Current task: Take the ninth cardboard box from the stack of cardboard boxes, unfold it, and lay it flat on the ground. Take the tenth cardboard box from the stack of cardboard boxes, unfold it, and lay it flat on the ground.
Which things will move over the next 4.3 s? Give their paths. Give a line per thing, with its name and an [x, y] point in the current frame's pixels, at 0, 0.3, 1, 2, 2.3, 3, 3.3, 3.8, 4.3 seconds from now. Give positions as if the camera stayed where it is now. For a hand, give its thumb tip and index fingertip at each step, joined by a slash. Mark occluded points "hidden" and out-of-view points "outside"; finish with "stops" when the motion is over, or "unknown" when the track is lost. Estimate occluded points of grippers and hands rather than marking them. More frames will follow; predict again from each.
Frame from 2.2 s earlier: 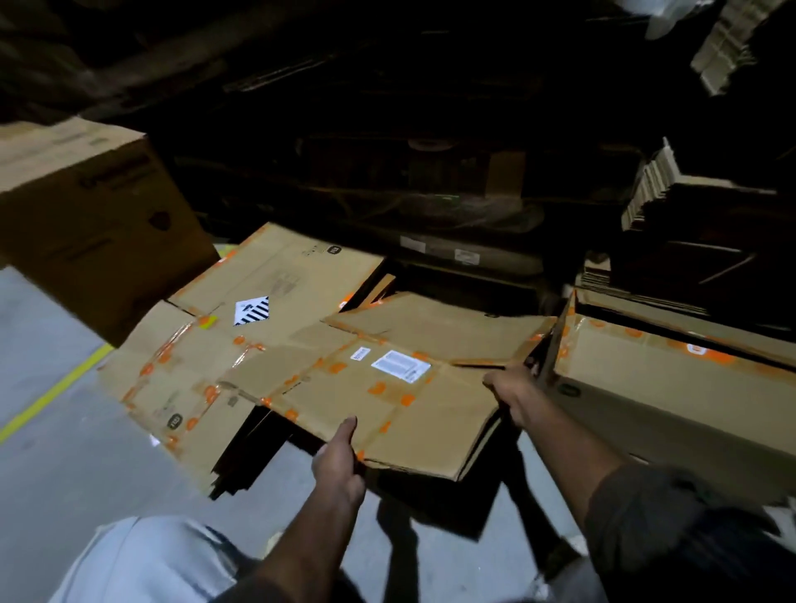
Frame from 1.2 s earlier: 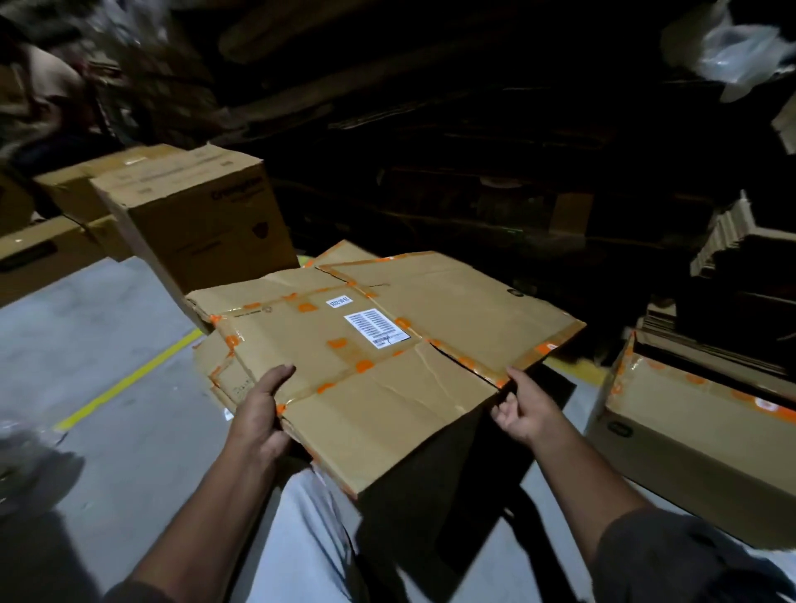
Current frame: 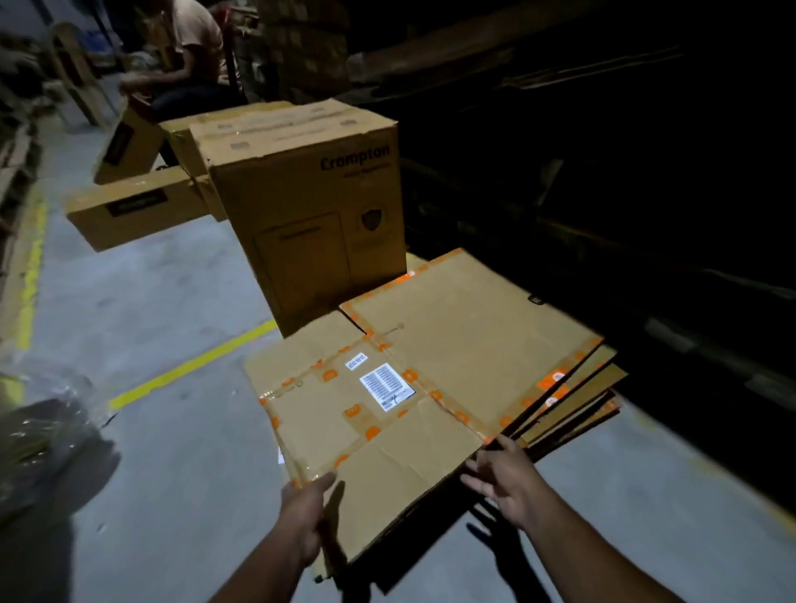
left hand: [338, 479]/[327, 479] [375, 454]/[350, 443] outside outside outside outside outside outside outside
right hand: [479, 466]/[495, 442] [477, 466]/[489, 448] outside unknown

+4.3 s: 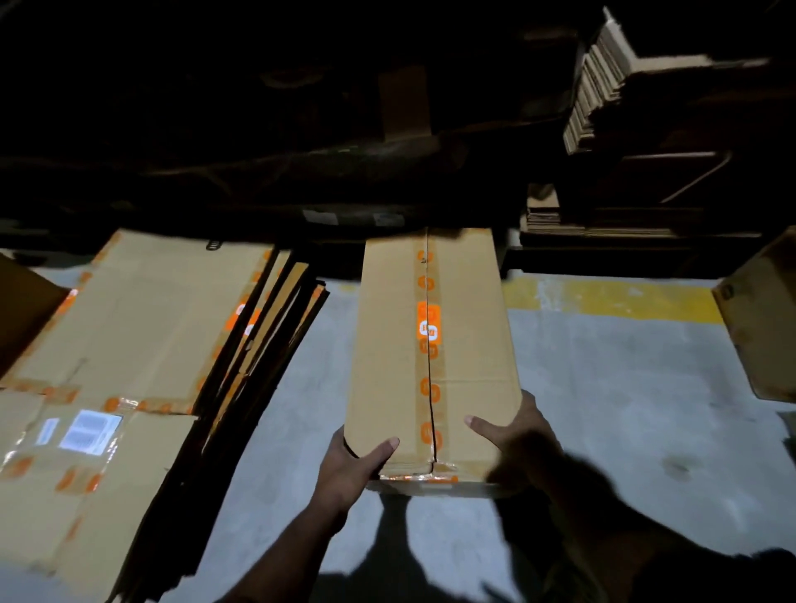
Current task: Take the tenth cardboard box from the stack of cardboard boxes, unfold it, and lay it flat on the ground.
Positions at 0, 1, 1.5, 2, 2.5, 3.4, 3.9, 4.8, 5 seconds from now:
orange-taped cardboard box with hazard label: [432, 354] [362, 467] [326, 424] [261, 405] [303, 477] [347, 471] [328, 462] [295, 544] [326, 507]
left hand: [397, 442]/[369, 428] [254, 381]/[192, 357] [175, 360]/[128, 422] [242, 538]/[267, 512] [390, 602]/outside outside/[310, 551] outside/[315, 549] [208, 525]/[204, 523] [48, 514]/[100, 541]
right hand: [463, 417]/[508, 396] [410, 354]/[461, 279] [416, 408]/[428, 430] [311, 422]/[355, 284] [325, 532]/[303, 450] outside/[415, 477] [342, 577]/[363, 499] outside outside

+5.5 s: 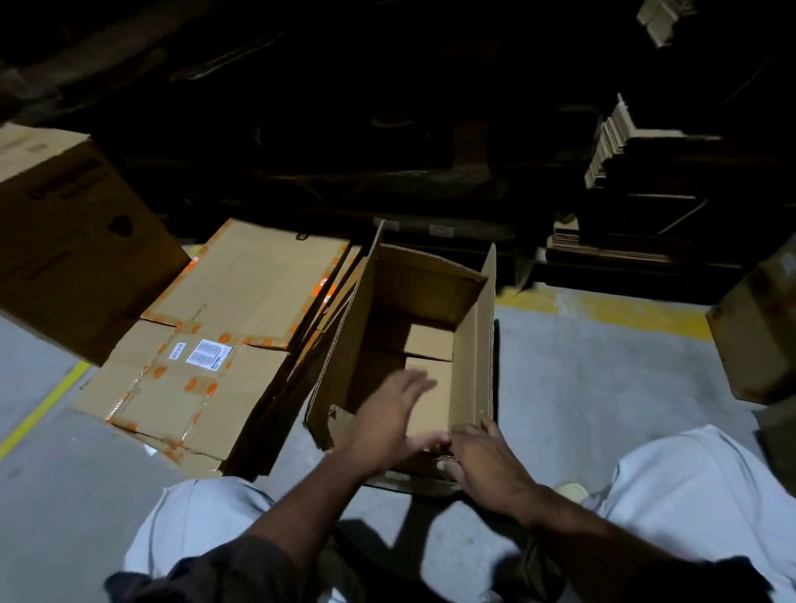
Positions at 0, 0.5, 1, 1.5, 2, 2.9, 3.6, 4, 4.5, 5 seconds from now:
orange-taped cardboard box with hazard label: [410, 361] [412, 365] [407, 381] [413, 378] [444, 364] [418, 355] [415, 365] [413, 367] [420, 368] [432, 363]
left hand: [442, 434]/[431, 378] [398, 441]/[400, 437] [460, 446]/[444, 430] [468, 428]/[468, 426] [426, 330]/[442, 342] [410, 387]/[350, 362] [358, 374]/[384, 377] [373, 384]/[393, 388] [336, 357]/[355, 360] [358, 359]/[379, 359]
right hand: [440, 461]/[444, 454] [493, 442]/[511, 433] [459, 391]/[459, 375] [431, 422]/[426, 389] [582, 344]/[586, 362] [516, 351]/[529, 335] [470, 377]/[470, 354] [448, 406]/[425, 356] [450, 400]/[476, 383] [407, 450]/[427, 394]

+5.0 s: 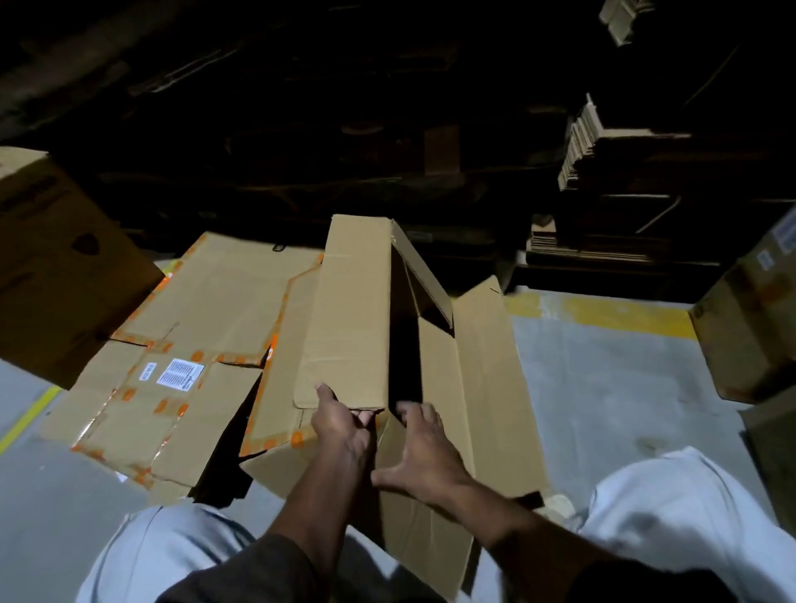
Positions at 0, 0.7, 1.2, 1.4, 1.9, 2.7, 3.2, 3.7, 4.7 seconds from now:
orange-taped cardboard box with hazard label: [398, 379] [396, 368] [403, 375] [403, 375] [406, 338] [414, 319] [424, 324] [440, 353] [414, 354]
left hand: [321, 378]/[346, 376] [404, 354]/[347, 315] [360, 367]/[344, 339] [373, 354]/[364, 335] [407, 315]/[387, 280] [429, 361]/[418, 328] [416, 308]/[403, 280] [437, 371]/[423, 347] [358, 394]/[376, 409]
right hand: [369, 475]/[393, 412] [381, 476]/[381, 467] [398, 367]/[397, 374] [417, 311]/[417, 309] [424, 249]/[435, 247] [407, 256]/[420, 238] [405, 344]/[405, 367] [490, 415]/[486, 414] [482, 371]/[463, 352]

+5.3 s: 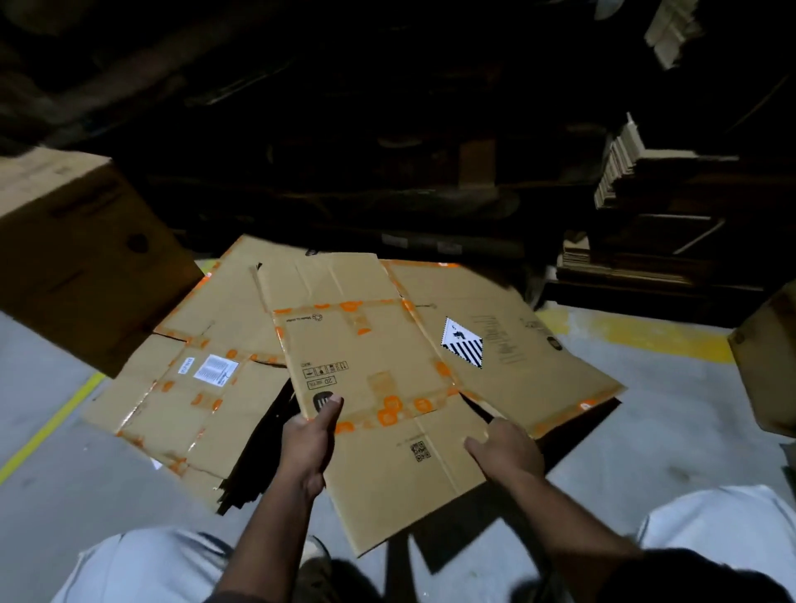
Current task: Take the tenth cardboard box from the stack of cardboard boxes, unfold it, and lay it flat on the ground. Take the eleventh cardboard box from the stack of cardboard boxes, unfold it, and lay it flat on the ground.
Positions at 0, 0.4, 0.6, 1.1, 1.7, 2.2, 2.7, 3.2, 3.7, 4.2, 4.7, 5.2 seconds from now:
orange-taped cardboard box with hazard label: [429, 367] [318, 364] [275, 347] [191, 313] [226, 339] [219, 333] [226, 343] stops
left hand: [341, 399]/[342, 399] [225, 418]/[229, 416] [187, 429]/[192, 424] [118, 404]/[129, 401] [189, 441]/[192, 440] [196, 444]/[186, 440] [230, 371]/[211, 360] [374, 295]/[348, 270] outside/[775, 300] outside outside outside
right hand: [465, 438]/[486, 447] [444, 389]/[444, 419] [396, 347]/[398, 363] [321, 313]/[331, 314] [296, 363]/[310, 366] [284, 357]/[298, 354] [283, 335]/[285, 330] [394, 296]/[392, 286] outside outside outside outside

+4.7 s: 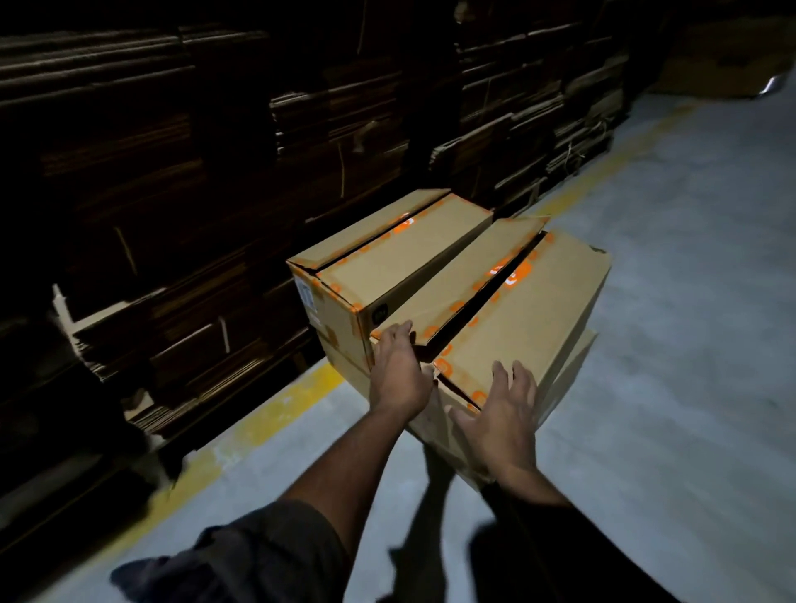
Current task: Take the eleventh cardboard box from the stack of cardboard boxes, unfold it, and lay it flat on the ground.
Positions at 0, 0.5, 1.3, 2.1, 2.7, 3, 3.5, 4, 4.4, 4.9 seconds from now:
orange-taped cardboard box with loose flaps: [491, 323] [487, 327] [469, 408] [432, 464] [381, 469] outside outside outside outside outside
left hand: [431, 361]/[406, 317] [429, 356]/[409, 325] [362, 376]/[371, 326] [198, 534]/[204, 428] outside/[21, 475] unknown
right hand: [450, 404]/[499, 364] [497, 406]/[512, 338] [604, 467]/[570, 397] [677, 557]/[624, 469] [647, 525]/[618, 460] outside/[337, 579] outside outside outside outside

